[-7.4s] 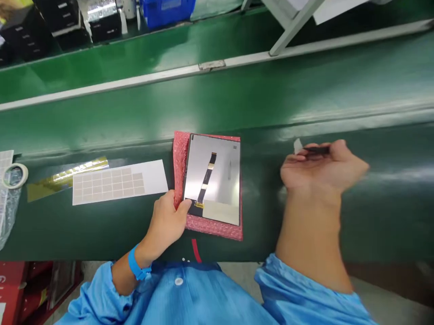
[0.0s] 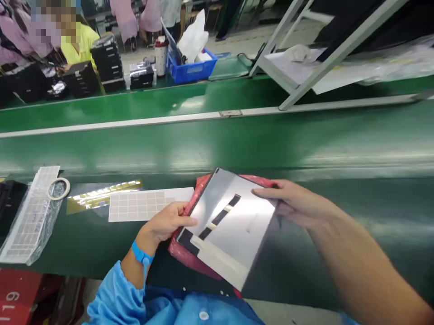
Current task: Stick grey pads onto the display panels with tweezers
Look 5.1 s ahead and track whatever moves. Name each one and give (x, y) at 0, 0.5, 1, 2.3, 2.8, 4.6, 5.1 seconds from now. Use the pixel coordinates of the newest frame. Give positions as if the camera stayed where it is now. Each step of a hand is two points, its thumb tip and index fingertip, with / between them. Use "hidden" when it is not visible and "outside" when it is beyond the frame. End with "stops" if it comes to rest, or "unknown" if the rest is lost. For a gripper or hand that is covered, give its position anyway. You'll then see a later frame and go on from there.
display panel on pink bubble wrap: (229, 226) (214, 149) hidden (166, 149) stops
black tweezers: hidden (256, 154) hidden (201, 192) (208, 197) hidden (211, 186)
small grey pad: (198, 243) (179, 162) hidden (121, 150) stops
left hand: (205, 224)/(210, 215) (165, 189)/(160, 183) (185, 201)/(184, 196) (200, 205)/(192, 196) (199, 210)/(202, 219) (189, 211)/(190, 220) (171, 206)/(168, 198)

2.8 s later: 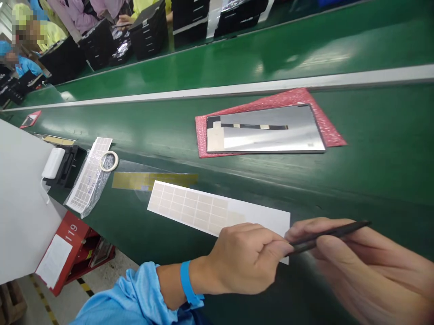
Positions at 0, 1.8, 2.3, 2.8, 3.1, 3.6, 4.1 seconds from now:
black tweezers: (325, 237) hidden (342, 217) (301, 208) (297, 207) (289, 204) (320, 208)
small grey pad: hidden hidden hidden (244, 214) (244, 214) (244, 214) (265, 218)
left hand: (290, 245)/(288, 257) (266, 238)/(263, 251) (233, 218)/(230, 205) (242, 227)/(240, 205) (243, 229)/(241, 207) (245, 231)/(243, 207) (234, 222)/(237, 201)

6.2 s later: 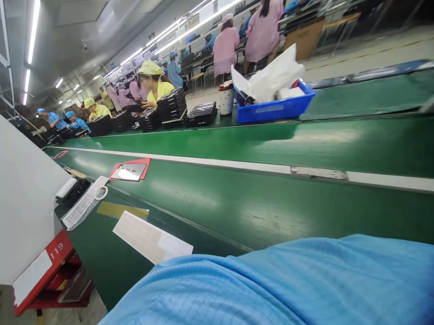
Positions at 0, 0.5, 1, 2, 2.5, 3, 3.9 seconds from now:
display panel on pink bubble wrap: hidden hidden outside (276, 321) (275, 310) stops

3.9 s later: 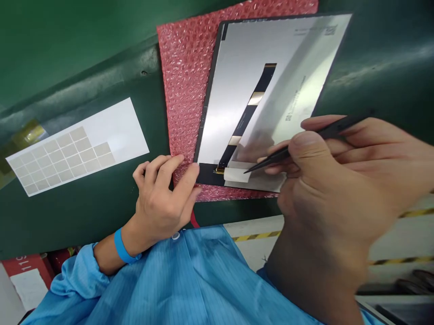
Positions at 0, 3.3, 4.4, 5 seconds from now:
display panel on pink bubble wrap: (266, 104) (266, 104) (266, 104) (276, 149)
black tweezers: (309, 142) (312, 138) (332, 150) (307, 179)
small grey pad: (236, 175) (232, 168) (230, 174) (264, 246)
left hand: (194, 187)/(197, 169) (198, 186)/(216, 172) (216, 201)/(231, 170) (225, 163)/(211, 153)
right hand: (291, 134)/(296, 132) (288, 131)/(300, 134) (320, 140)/(333, 144) (327, 149)/(308, 167)

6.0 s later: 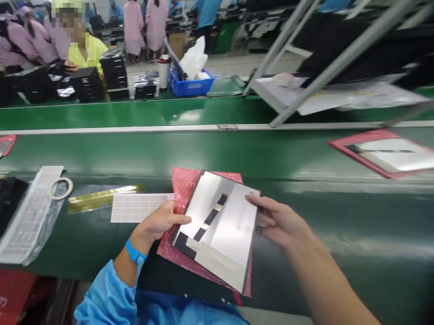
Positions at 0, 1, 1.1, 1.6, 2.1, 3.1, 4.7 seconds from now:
display panel on pink bubble wrap: (219, 227) (165, 156) (160, 157) stops
black tweezers: (263, 217) (201, 172) (212, 185) (192, 196) (195, 195) (199, 196) (318, 173)
small grey pad: (193, 244) (147, 149) (145, 150) (145, 150) (145, 150) (145, 150) hidden
small grey pad: (171, 204) (171, 204) (171, 204) (171, 204) (171, 204) (171, 204) (285, 174)
left hand: (198, 224)/(200, 214) (153, 190)/(152, 189) (167, 197)/(167, 195) (179, 210)/(179, 219) (178, 221)/(175, 204) (181, 222)/(178, 204) (266, 115)/(257, 117)
right hand: (245, 198)/(249, 204) (198, 162)/(202, 165) (201, 167)/(204, 170) (183, 196)/(185, 197) (186, 197)/(194, 194) (190, 198)/(197, 196) (322, 165)/(308, 173)

